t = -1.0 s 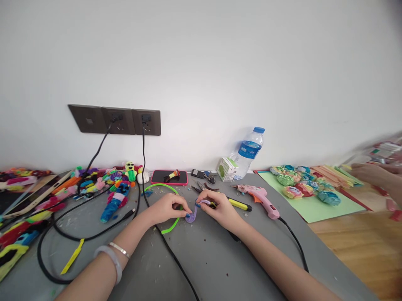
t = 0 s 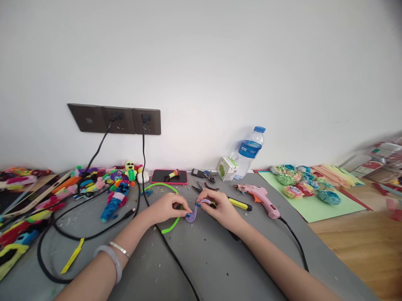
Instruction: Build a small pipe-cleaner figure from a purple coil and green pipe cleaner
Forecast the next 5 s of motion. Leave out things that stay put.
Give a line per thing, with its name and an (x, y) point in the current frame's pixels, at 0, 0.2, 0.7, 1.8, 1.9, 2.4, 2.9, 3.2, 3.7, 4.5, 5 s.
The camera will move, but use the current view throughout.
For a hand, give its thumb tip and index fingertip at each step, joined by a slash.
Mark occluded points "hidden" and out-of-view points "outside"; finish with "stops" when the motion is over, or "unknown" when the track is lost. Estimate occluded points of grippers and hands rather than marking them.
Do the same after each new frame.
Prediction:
purple pipe-cleaner coil: (193, 215) (193, 215) (193, 215) (192, 207) (188, 198) (189, 196) (188, 194) (188, 194) (192, 204) (189, 194) (190, 198)
left hand: (189, 214)/(190, 216) (189, 214)/(191, 216) (189, 214)/(190, 216) (187, 203)/(190, 205) (185, 192)/(187, 198) (185, 191)/(185, 191) (181, 188)/(183, 188) (183, 190)/(182, 191) (189, 202)/(186, 206) (185, 191)/(185, 191) (186, 194)/(185, 196)
right hand: (200, 202)/(198, 204) (200, 202)/(198, 203) (200, 203)/(198, 204) (203, 197)/(201, 197) (204, 195)/(203, 195) (205, 193)/(204, 193) (206, 194)/(205, 195) (205, 195)/(203, 196) (204, 195)/(202, 196) (206, 193)/(207, 194) (205, 196)/(203, 196)

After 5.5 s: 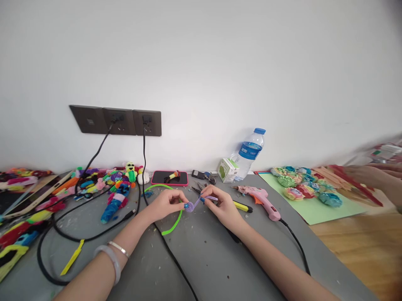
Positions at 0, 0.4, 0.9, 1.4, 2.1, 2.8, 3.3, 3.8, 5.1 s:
purple pipe-cleaner coil: (192, 207) (191, 209) (191, 201) (191, 197) (188, 195) (182, 188) (179, 182) stops
pink hot glue gun: (261, 196) (261, 196) (261, 196) (261, 196) (261, 196) (260, 196) (274, 178) (294, 152) (211, 186)
left hand: (187, 205)/(187, 208) (187, 208)/(186, 211) (187, 199)/(186, 202) (186, 195)/(185, 195) (186, 194)/(184, 196) (182, 187)/(179, 189) (178, 184)/(175, 185) (177, 183)/(174, 183) (174, 185)/(174, 183)
right hand: (205, 198)/(203, 199) (205, 200)/(202, 201) (205, 195)/(205, 196) (207, 193)/(207, 194) (216, 188)/(213, 187) (257, 200)/(275, 208) unknown

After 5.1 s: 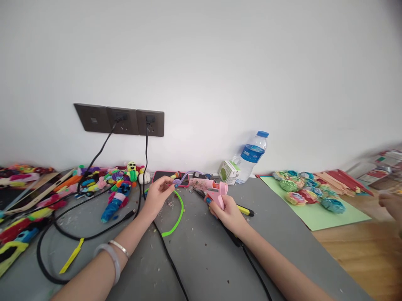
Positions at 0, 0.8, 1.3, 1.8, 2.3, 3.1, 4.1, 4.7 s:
purple pipe-cleaner coil: (179, 181) (180, 182) (180, 183) (180, 182) (180, 182) (179, 182) (183, 185) (189, 193)
pink hot glue gun: (213, 188) (212, 188) (213, 188) (214, 188) (214, 187) hidden hidden (268, 202)
left hand: (175, 185)/(175, 184) (176, 185)/(177, 185) (176, 185)/(177, 186) (176, 186)/(176, 185) (176, 186)/(176, 186) (176, 186)/(175, 184) (178, 186)/(177, 186) (183, 193)/(183, 192)

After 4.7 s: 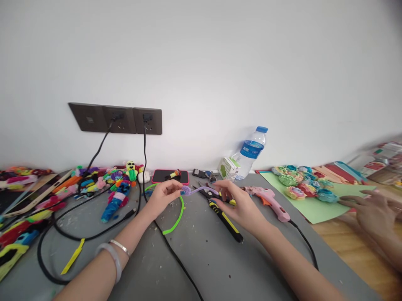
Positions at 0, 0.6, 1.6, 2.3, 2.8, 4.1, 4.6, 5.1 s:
purple pipe-cleaner coil: (189, 191) (190, 195) (194, 205) (196, 212) (196, 215) (192, 198) (192, 190) (192, 195)
left hand: (183, 191)/(183, 190) (186, 193)/(184, 194) (188, 203)/(186, 204) (189, 211)/(189, 213) (190, 215)/(190, 216) (183, 186)/(185, 195) (183, 186)/(184, 189) (184, 192)/(184, 192)
right hand: (218, 198)/(215, 189) (213, 201)/(211, 204) (214, 200)/(213, 203) (212, 203)/(211, 205) (210, 203)/(210, 206) (213, 195)/(214, 197) (216, 194)/(218, 197) (214, 198)/(216, 201)

